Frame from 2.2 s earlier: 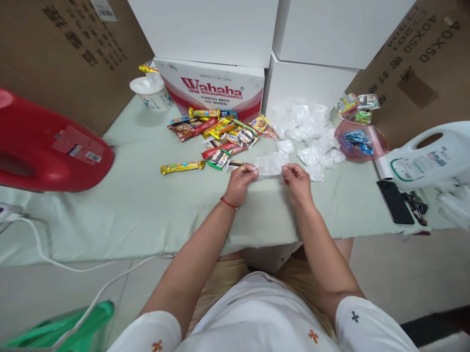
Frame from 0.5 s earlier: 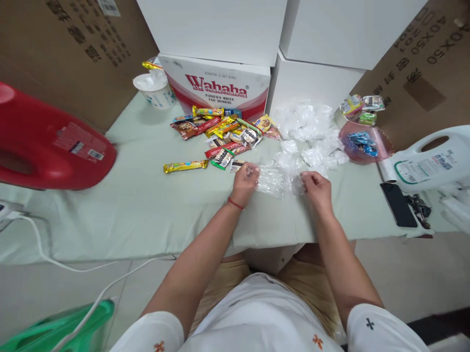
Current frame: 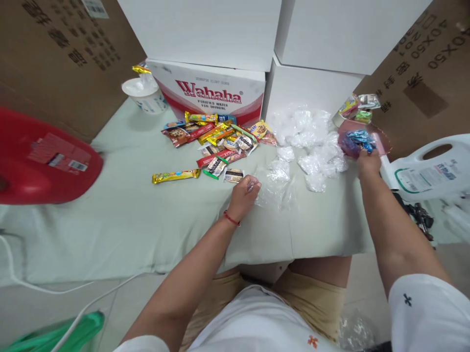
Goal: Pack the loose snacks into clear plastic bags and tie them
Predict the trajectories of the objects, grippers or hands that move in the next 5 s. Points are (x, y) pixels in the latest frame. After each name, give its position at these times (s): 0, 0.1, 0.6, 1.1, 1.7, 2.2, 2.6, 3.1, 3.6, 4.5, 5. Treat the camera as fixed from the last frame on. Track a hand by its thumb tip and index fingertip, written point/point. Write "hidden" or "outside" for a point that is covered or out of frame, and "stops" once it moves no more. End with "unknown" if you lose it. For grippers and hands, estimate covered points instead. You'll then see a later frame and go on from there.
clear plastic wrap sheet: (275, 192) (277, 191) (274, 191) (273, 197) (279, 202) (275, 194) (278, 186) (267, 202) (260, 230) (286, 224) (269, 239)
red plastic bowl with wrapped snacks: (363, 141) (362, 138) (355, 121) stops
left hand: (263, 184)/(258, 186) (264, 185)/(259, 187) (260, 177)/(256, 185) (249, 170)/(247, 176) (259, 182)/(265, 181) (252, 175)/(257, 169) (268, 194)/(274, 184) (259, 196)/(258, 201) (211, 214)/(199, 204) (237, 211)/(239, 201) (239, 230)/(245, 215)

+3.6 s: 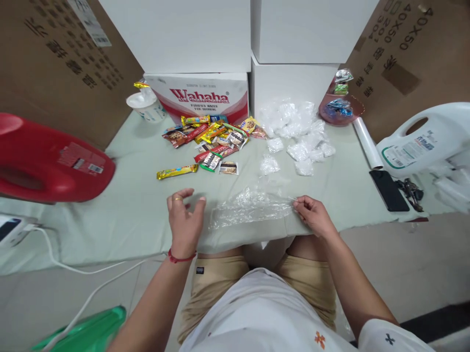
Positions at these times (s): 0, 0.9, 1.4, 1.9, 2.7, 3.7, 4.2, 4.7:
clear plastic wrap sheet: (251, 210) (275, 203) (261, 218) (259, 212) (254, 214) (246, 206) stops
small brown and white cracker packet: (228, 168) (228, 168) (225, 168) (232, 169) (246, 172) (245, 201) stops
small brown and white cracker packet: (237, 138) (237, 138) (237, 138) (237, 138) (237, 138) (244, 150) (242, 197) (245, 197)
left hand: (206, 196)/(195, 190) (228, 193)/(230, 185) (234, 213)/(239, 200) (232, 212)/(238, 200) (220, 199)/(230, 187) (203, 218)/(212, 211) (202, 228)/(202, 213) (200, 244)/(208, 241)
right hand: (292, 202)/(295, 207) (313, 201)/(313, 200) (226, 181)/(226, 167) unknown

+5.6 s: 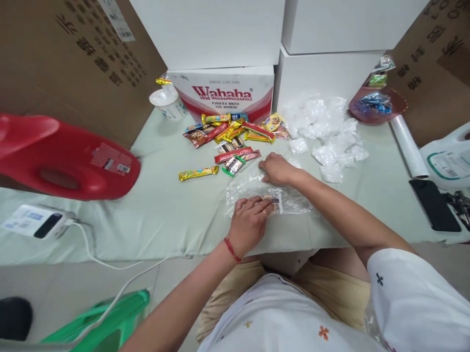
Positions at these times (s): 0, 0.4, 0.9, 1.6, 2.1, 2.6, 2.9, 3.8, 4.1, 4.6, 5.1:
clear plastic wrap sheet: (269, 194) (258, 199) (264, 205) (272, 204) (278, 204) (280, 199) (283, 207) (377, 101) stops
small brown and white cracker packet: (274, 204) (266, 205) (257, 205) (271, 204) (276, 202) (282, 199) (284, 207) (377, 101) stops
small brown and white cracker packet: (274, 202) (266, 203) (257, 203) (273, 204) (279, 201) (286, 197) (289, 204) hidden hidden hidden hidden
clear plastic wrap sheet: (291, 168) (291, 168) (291, 168) (291, 168) (291, 168) (291, 168) (291, 168) (291, 168) (291, 168) (283, 176) (284, 169)
left hand: (265, 215)/(278, 208) (261, 213)/(275, 210) (236, 193)/(227, 199) (267, 203)/(257, 186) (278, 205)/(280, 201) (281, 217)/(273, 203) (304, 205)/(291, 199) (253, 210)/(255, 207) (252, 210)/(255, 207) (254, 195)/(255, 195) (265, 167)/(260, 173)
right hand: (263, 177)/(262, 170) (270, 203)/(266, 205) (268, 216)/(252, 214) (288, 201)/(288, 185) (290, 206)/(284, 212) (301, 203)/(292, 198) (306, 215)/(297, 200) unknown

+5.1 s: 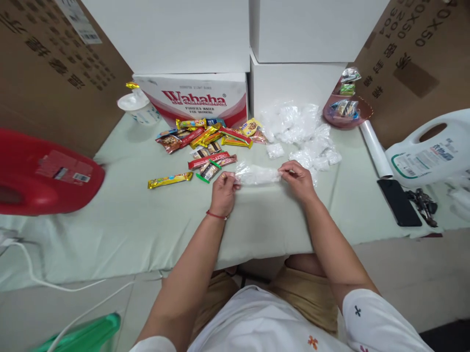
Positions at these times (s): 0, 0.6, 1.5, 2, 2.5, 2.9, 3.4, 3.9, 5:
clear plastic wrap sheet: (258, 175) (263, 188) (257, 178) (249, 182) (250, 198) (247, 197) (250, 193) (253, 196) (253, 198)
left hand: (238, 174)/(235, 180) (245, 178)/(247, 182) (225, 176)/(223, 183) (221, 196)/(218, 204) (264, 207)/(263, 210) (262, 205)/(258, 209) (278, 229)/(273, 226) (279, 222)/(273, 223) (275, 216)/(269, 223)
right hand: (278, 175)/(277, 175) (270, 178)/(270, 180) (287, 163)/(284, 168) (284, 167)/(277, 173) (285, 219)/(271, 212) (270, 222)/(266, 222) (273, 212)/(276, 217) (275, 215)/(279, 219) (274, 221)/(276, 219)

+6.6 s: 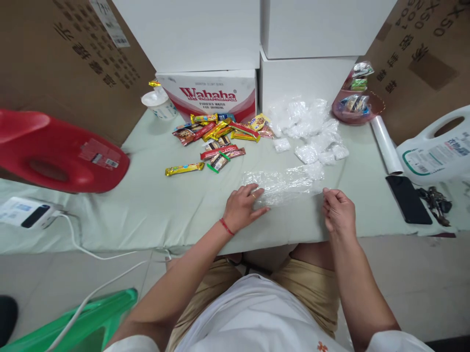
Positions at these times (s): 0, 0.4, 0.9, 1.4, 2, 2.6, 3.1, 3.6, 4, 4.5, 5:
clear plastic wrap sheet: (283, 184) (284, 185) (286, 184) (283, 184) (249, 195) (262, 200) (260, 191) (251, 196) stops
bunch of yellow, red and green snack bars: (243, 129) (243, 129) (243, 129) (243, 129) (243, 129) (243, 129) (243, 129) (240, 134) (238, 139) (215, 132) (222, 127)
left hand: (265, 205)/(263, 194) (263, 194)/(264, 199) (279, 215)/(272, 198) (269, 199)/(270, 204) (207, 189)/(202, 194) (240, 194)/(247, 199) (228, 188)/(227, 176) (218, 205)/(221, 189) (224, 191)/(227, 178) stops
right hand: (323, 187)/(329, 196) (297, 200)/(297, 203) (283, 199)/(286, 199) (276, 200)/(280, 205) (292, 198)/(296, 202) (285, 193)/(286, 185) (296, 170)/(297, 172) (251, 142)/(252, 136) (245, 146)/(246, 138) (224, 132)/(217, 125) (233, 135)/(232, 125)

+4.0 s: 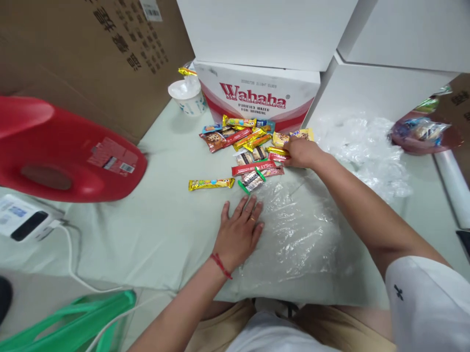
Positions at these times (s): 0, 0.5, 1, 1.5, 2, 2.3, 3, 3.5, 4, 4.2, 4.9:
clear plastic wrap sheet: (294, 230) (294, 230) (294, 230) (294, 230) (294, 230) (294, 230) (294, 230) (294, 230) (288, 226) (293, 225) (289, 211)
bunch of yellow, red and green snack bars: (278, 154) (253, 143) (263, 139) (281, 221) (282, 222) (290, 231) (290, 231) (288, 236) (302, 239) stops
yellow snack bar: hidden hidden (263, 150) (263, 150) (263, 150) (263, 150) (276, 210) (280, 219) (294, 216) stops
left hand: (260, 222)/(264, 204) (260, 223)/(264, 205) (261, 223)/(263, 205) (257, 218)/(262, 201) (264, 222)/(263, 201) (260, 223)/(262, 201) (255, 221)/(262, 201) (254, 219)/(258, 198) (253, 284)/(260, 279) (250, 263)/(255, 260) (260, 209)/(256, 197)
right hand: (284, 163)/(285, 153) (264, 144)/(255, 134) (275, 150)/(274, 137) (294, 232)/(291, 217) (295, 234)/(283, 213) (284, 174)/(275, 165) (288, 215)/(280, 207) (289, 249)/(284, 211) (337, 272)/(327, 269) (346, 261)/(337, 262) (295, 185)/(292, 179)

